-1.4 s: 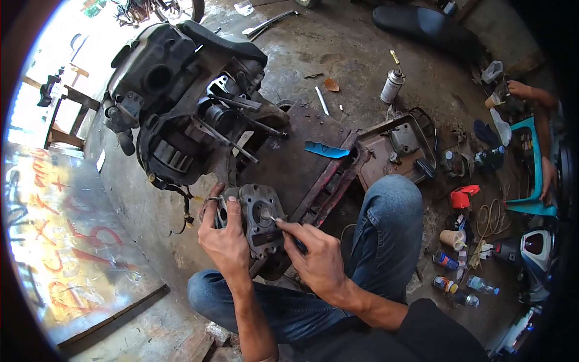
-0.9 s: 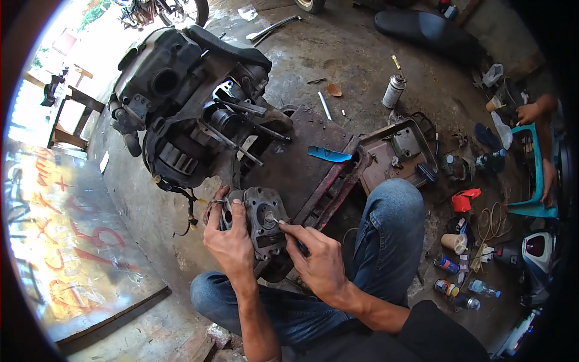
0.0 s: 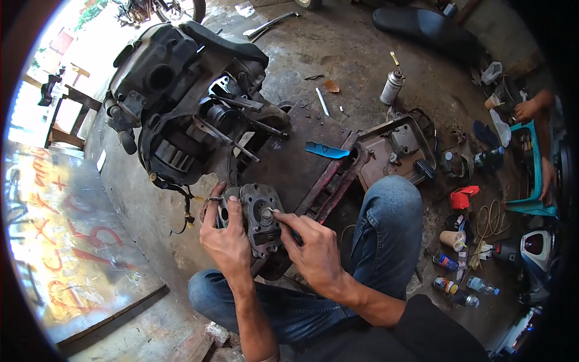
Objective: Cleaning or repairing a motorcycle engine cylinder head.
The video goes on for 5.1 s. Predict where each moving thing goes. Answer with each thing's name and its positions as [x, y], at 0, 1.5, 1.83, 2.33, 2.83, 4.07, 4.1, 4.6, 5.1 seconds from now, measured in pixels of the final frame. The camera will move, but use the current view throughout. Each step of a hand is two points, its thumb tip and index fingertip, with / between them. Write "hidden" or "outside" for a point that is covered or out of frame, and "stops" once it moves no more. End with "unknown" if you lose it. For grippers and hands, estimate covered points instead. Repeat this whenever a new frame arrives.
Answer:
blue-handled screwdriver: [290, 230] [301, 222] [301, 217] [329, 203] [317, 212] [306, 213] stops
right hand: [285, 232]/[280, 215] [288, 224]/[283, 212] [289, 221]/[280, 209] [330, 186]/[322, 188] [309, 217]/[306, 200] [299, 215]/[289, 208] stops

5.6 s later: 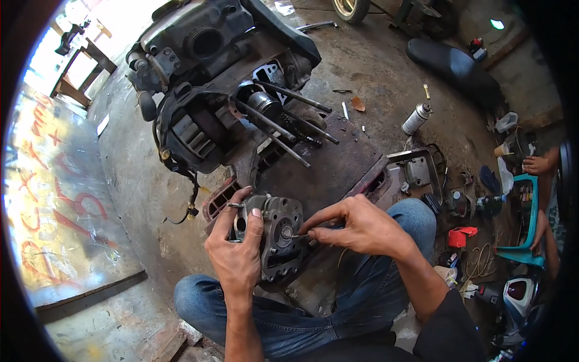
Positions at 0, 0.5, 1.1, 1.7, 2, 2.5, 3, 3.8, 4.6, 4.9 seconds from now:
blue-handled screwdriver: [326, 229] [325, 229] [326, 235] [339, 228] [336, 226] [334, 228] [335, 226] [334, 235] stops
left hand: [257, 209]/[247, 192] [257, 211]/[249, 192] [258, 211]/[251, 193] [262, 200]/[250, 184] stops
right hand: [313, 236]/[305, 227] [310, 239]/[299, 228] [324, 249]/[312, 228] [340, 230]/[328, 218] [319, 229]/[319, 220] [308, 226]/[317, 217] [309, 225]/[318, 218] [308, 231]/[317, 225] stops

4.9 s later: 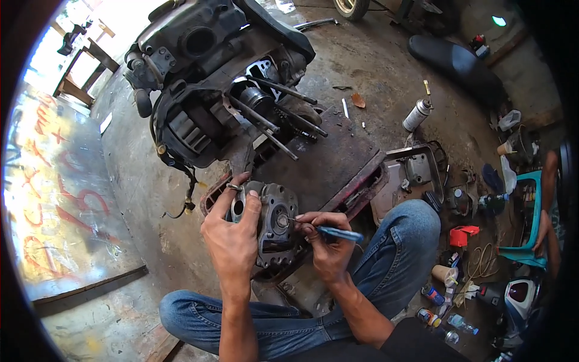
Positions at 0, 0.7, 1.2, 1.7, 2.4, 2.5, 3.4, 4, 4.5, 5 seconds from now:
grey metal cylinder head: [272, 221] [270, 221] [264, 222] [264, 222] [264, 222] [263, 222] [266, 222] [268, 221] [263, 221] [259, 222]
blue-handled screwdriver: [328, 230] [330, 228] [322, 222] [316, 223] [312, 236] [307, 234] [314, 202] [315, 204] [304, 201] [299, 200]
right hand: [302, 225]/[312, 220] [306, 224]/[315, 218] [300, 222]/[309, 217] [292, 224]/[300, 218] [284, 232]/[290, 220] [283, 229]/[289, 219] [288, 206]/[301, 203] [293, 202]/[305, 200] [283, 203]/[294, 199] [280, 210]/[287, 201]

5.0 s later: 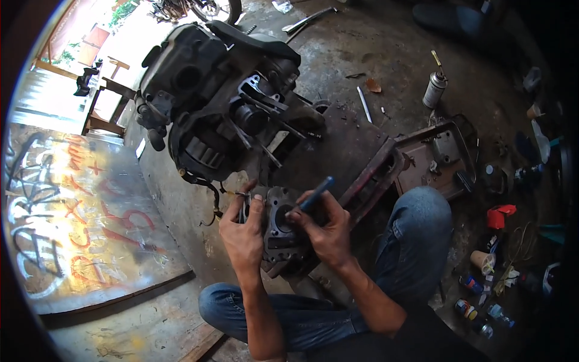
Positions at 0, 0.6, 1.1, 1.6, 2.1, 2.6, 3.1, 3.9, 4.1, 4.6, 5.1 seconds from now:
blue-handled screwdriver: [310, 198] [330, 201] [323, 240] stops
right hand: [292, 210]/[300, 201] [304, 207]/[316, 203] [300, 230]/[304, 223] [300, 233]/[303, 228] [301, 232]/[301, 227] [301, 229]/[305, 227] [302, 228]/[303, 223] stops

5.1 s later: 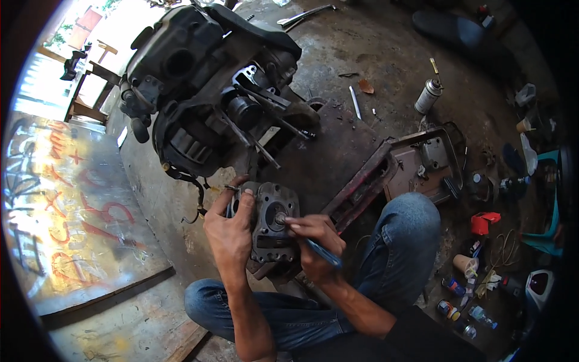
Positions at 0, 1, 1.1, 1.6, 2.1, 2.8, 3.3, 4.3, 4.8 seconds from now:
blue-handled screwdriver: [313, 244] [310, 243] [313, 249] [316, 247] [315, 246] [313, 243] [317, 246] [319, 245] [332, 237]
right hand: [294, 229]/[296, 228] [291, 226]/[290, 225] [293, 230]/[293, 229] [295, 228]/[295, 230] [292, 230]/[293, 229] [293, 227]/[292, 228] [293, 228]/[293, 230] [295, 226]/[295, 228] [304, 227]/[309, 225]

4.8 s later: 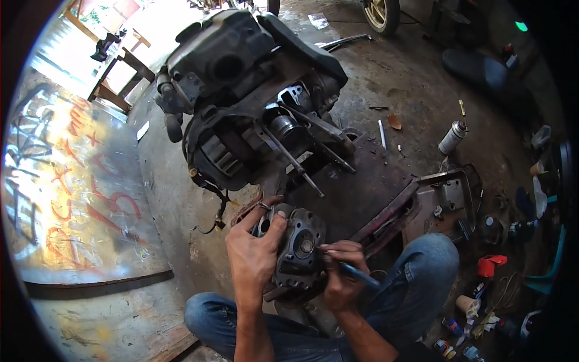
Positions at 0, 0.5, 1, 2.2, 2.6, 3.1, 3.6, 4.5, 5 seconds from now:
blue-handled screwdriver: [348, 268] [357, 263] [344, 267] [345, 261] [342, 259] [342, 254] [340, 257] stops
right hand: [321, 255]/[328, 254] [338, 255]/[337, 246] [317, 263]/[320, 253] [321, 254]/[321, 251] [320, 255]/[321, 250] [318, 249]/[318, 249] [316, 252]/[316, 252] stops

